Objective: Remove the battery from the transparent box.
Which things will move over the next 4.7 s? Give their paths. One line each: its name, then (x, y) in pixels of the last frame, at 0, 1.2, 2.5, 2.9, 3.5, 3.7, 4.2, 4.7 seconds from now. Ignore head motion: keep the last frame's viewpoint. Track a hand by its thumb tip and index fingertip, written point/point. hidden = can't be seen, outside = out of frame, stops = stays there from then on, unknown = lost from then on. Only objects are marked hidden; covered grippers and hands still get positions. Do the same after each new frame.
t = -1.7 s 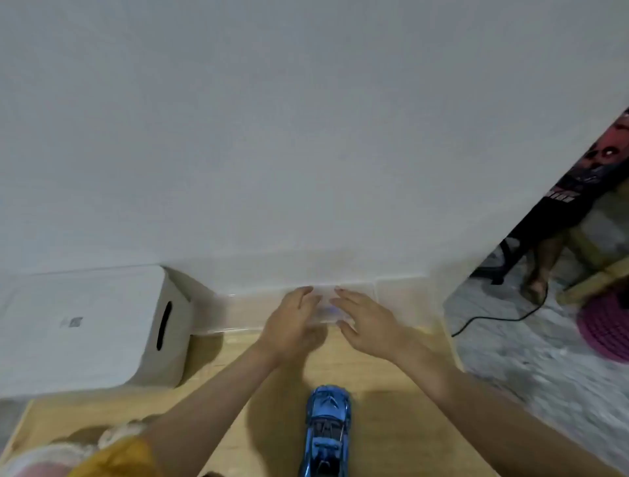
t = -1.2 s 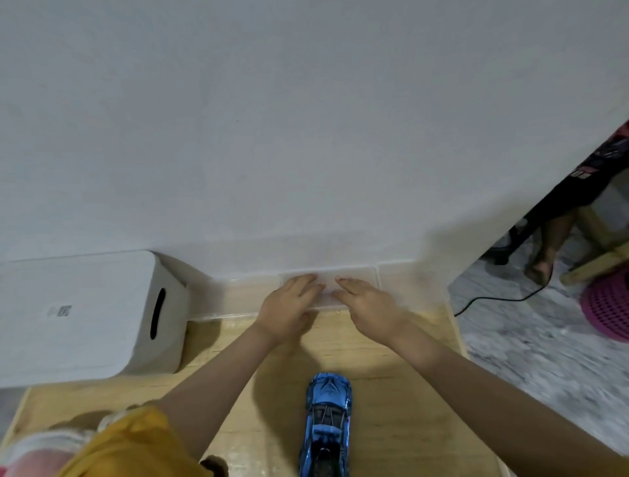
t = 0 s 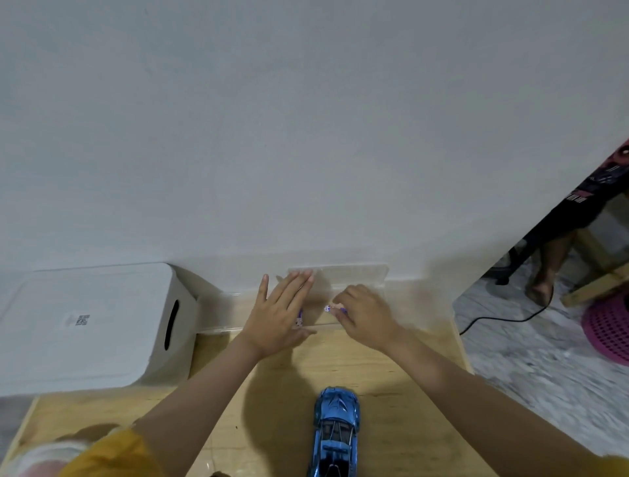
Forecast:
bunch of blue and white batteries: (332, 311) (312, 310) (374, 361) (370, 359) (367, 362) (367, 363) (371, 363) (375, 360)
left hand: (314, 332)/(306, 276) (296, 343)/(306, 270) (295, 348)/(306, 275) (296, 349)/(307, 274) (298, 349)/(308, 275) (298, 349)/(308, 277) (299, 349)/(308, 274) (307, 336)/(302, 276)
right hand: (333, 307)/(339, 306) (298, 322)/(300, 304) (380, 352)/(379, 353) (377, 355)/(379, 348) (359, 366)/(362, 340) (359, 366)/(365, 345) (360, 368)/(366, 342) (369, 288)/(369, 261)

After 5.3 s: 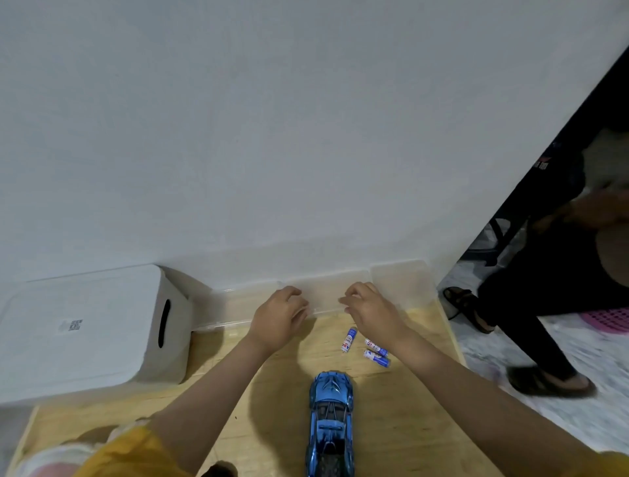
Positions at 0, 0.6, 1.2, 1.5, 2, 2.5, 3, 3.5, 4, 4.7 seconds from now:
small black screwdriver: hidden hidden hidden hidden hidden hidden (253, 320) (253, 320) (251, 321) (249, 303)
narrow transparent lidded box: (231, 307) (231, 307) (210, 306) (210, 304) (214, 308) (217, 306) (220, 307) (229, 304) (230, 303) (237, 299)
left hand: (305, 314)/(302, 311) (303, 323)/(301, 311) (240, 325)/(227, 290) (234, 325)/(230, 295) (243, 325)/(231, 298) (241, 334)/(223, 290) (224, 333)/(215, 282) (236, 324)/(206, 270) (235, 326)/(205, 268) (222, 318)/(201, 268)
right hand: (350, 311)/(343, 301) (359, 310)/(344, 302) (252, 322)/(249, 295) (254, 331)/(257, 310) (257, 324)/(261, 311) (245, 303)/(243, 290) (247, 291)/(254, 287) (266, 293)/(261, 295) (269, 313)/(258, 313) (260, 307)/(252, 305)

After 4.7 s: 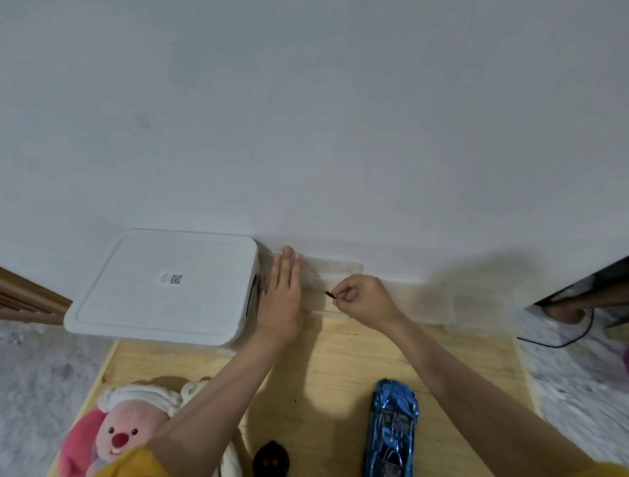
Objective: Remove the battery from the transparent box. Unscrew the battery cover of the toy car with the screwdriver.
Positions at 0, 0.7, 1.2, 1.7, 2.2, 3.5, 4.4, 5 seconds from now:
blue toy car: (391, 432) (391, 432) (395, 421) (421, 434) (426, 433) (419, 420) (480, 426) (496, 425)
small black screwdriver: (332, 295) (430, 403) (481, 464) (490, 467) hidden (491, 447) outside outside
black battery cover: hidden hidden hidden hidden hidden (426, 429) (497, 444) (513, 443)
narrow transparent lidded box: (316, 287) (304, 294) stops
left hand: (299, 302)/(292, 251) (377, 397)/(361, 350) (418, 459)/(413, 395) (447, 456)/(430, 390) (432, 450)/(441, 407) (431, 447)/(414, 407) (496, 466)/(475, 410) (502, 451)/(509, 417)
right hand: (338, 301)/(332, 297) (430, 408)/(436, 399) (474, 461)/(472, 460) (473, 453)/(468, 452) (444, 447)/(442, 452) (473, 431)/(474, 437) (613, 442)/(602, 431) (611, 439)/(600, 425)

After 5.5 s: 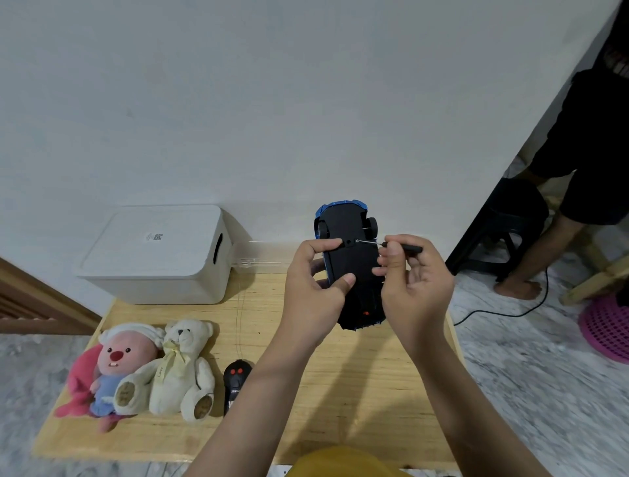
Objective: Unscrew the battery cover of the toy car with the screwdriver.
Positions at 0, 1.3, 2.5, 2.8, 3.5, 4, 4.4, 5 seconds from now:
blue toy car: (351, 265) (334, 275) (338, 288) (339, 291) (341, 296) (324, 307) (304, 320) (301, 325)
small black screwdriver: (392, 246) (351, 250) (364, 263) (362, 268) (363, 264) (372, 275) (378, 332) (371, 343)
black battery cover: (352, 264) (331, 278) (339, 292) (339, 295) (340, 297) (321, 307) (300, 319) (297, 320)
left hand: (351, 275)/(343, 243) (330, 283)/(324, 254) (332, 298)/(328, 268) (333, 301)/(328, 271) (335, 301)/(326, 272) (320, 313)/(311, 285) (300, 326)/(292, 302) (296, 330)/(290, 306)
right hand: (394, 243)/(389, 238) (367, 235)/(380, 227) (374, 249)/(386, 234) (372, 248)/(386, 238) (377, 251)/(388, 236) (389, 269)/(401, 265) (383, 333)/(389, 335) (373, 351)/(373, 351)

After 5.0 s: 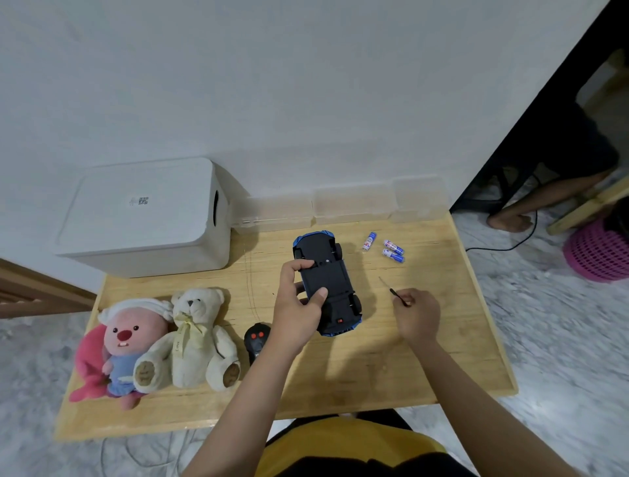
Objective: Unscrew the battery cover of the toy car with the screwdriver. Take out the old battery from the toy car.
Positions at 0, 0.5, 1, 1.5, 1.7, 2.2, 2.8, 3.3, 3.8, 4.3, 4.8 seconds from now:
blue toy car: (327, 283) (332, 289) (333, 293) (335, 300) (333, 298) (337, 296) (335, 297) (340, 292) (331, 286) (320, 283) (319, 282)
black battery cover: (328, 280) (335, 287) (334, 298) (366, 293) (404, 312) (426, 336) (424, 340) (424, 350) stops
blue and white AA battery: hidden hidden hidden (337, 309) (335, 306) (340, 304) (337, 305) (343, 302) (333, 296) (325, 294) (351, 270)
blue and white AA battery: hidden hidden hidden (331, 299) (333, 297) (338, 295) (336, 295) (341, 292) (334, 288) (324, 284) (326, 290)
blue and white AA battery: hidden hidden hidden (330, 290) (331, 288) (336, 286) (334, 286) (339, 283) (330, 279) (320, 275) (321, 282)
left hand: (322, 289)/(314, 265) (328, 295)/(322, 269) (332, 303)/(323, 274) (336, 317)/(324, 265) (333, 314)/(318, 262) (339, 312)/(325, 263) (338, 316)/(322, 264) (353, 332)/(331, 265) (350, 327)/(321, 261) (344, 323)/(311, 259) (341, 320)/(306, 257)
right hand: (393, 299)/(393, 300) (371, 270)/(369, 261) (344, 288)/(347, 274) (376, 286)/(381, 275) (415, 309)/(418, 298) (431, 330)/(434, 322) (427, 327)/(431, 316) (354, 290)/(351, 279) (335, 285)/(340, 269) (329, 283)/(333, 265) (353, 258)/(351, 250)

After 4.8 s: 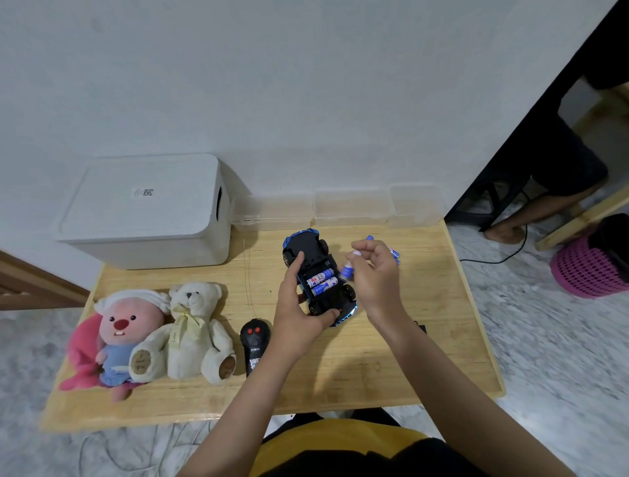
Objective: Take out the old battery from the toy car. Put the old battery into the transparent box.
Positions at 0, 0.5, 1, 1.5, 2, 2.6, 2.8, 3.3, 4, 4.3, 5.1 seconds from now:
blue toy car: (318, 277) (315, 277) (311, 273) (329, 295) (328, 309) (329, 324) (328, 325) (323, 302) (330, 306) (320, 303) (320, 303)
blue and white AA battery: (350, 267) (358, 287) (347, 277) (358, 278) (355, 281) (350, 296) (349, 297) (381, 290) (389, 278) (433, 236) (442, 218)
blue and white AA battery: (325, 285) (324, 286) (321, 280) (350, 281) (349, 282) (346, 297) (345, 298) hidden hidden hidden hidden
blue and white AA battery: (320, 277) (320, 278) (315, 276) (323, 290) (329, 298) (334, 314) (334, 311) (364, 277) (388, 258) hidden hidden
left hand: (338, 315)/(307, 252) (341, 315)/(305, 253) (340, 311)/(304, 251) (335, 325)/(322, 263) (325, 330)/(331, 278) (325, 345)/(335, 298) (325, 347)/(332, 302) (329, 333)/(321, 276) (338, 317)/(319, 270) (380, 255)/(363, 221) (407, 220)/(401, 193)
right hand: (352, 255)/(351, 247) (337, 281)/(335, 276) (321, 271)/(334, 266) (326, 284)/(336, 284) (333, 309)/(317, 292) (344, 330)/(325, 302) (341, 331)/(333, 300) (364, 271)/(356, 267) (377, 252)/(373, 264) (406, 232)/(413, 236) (428, 218)/(424, 200)

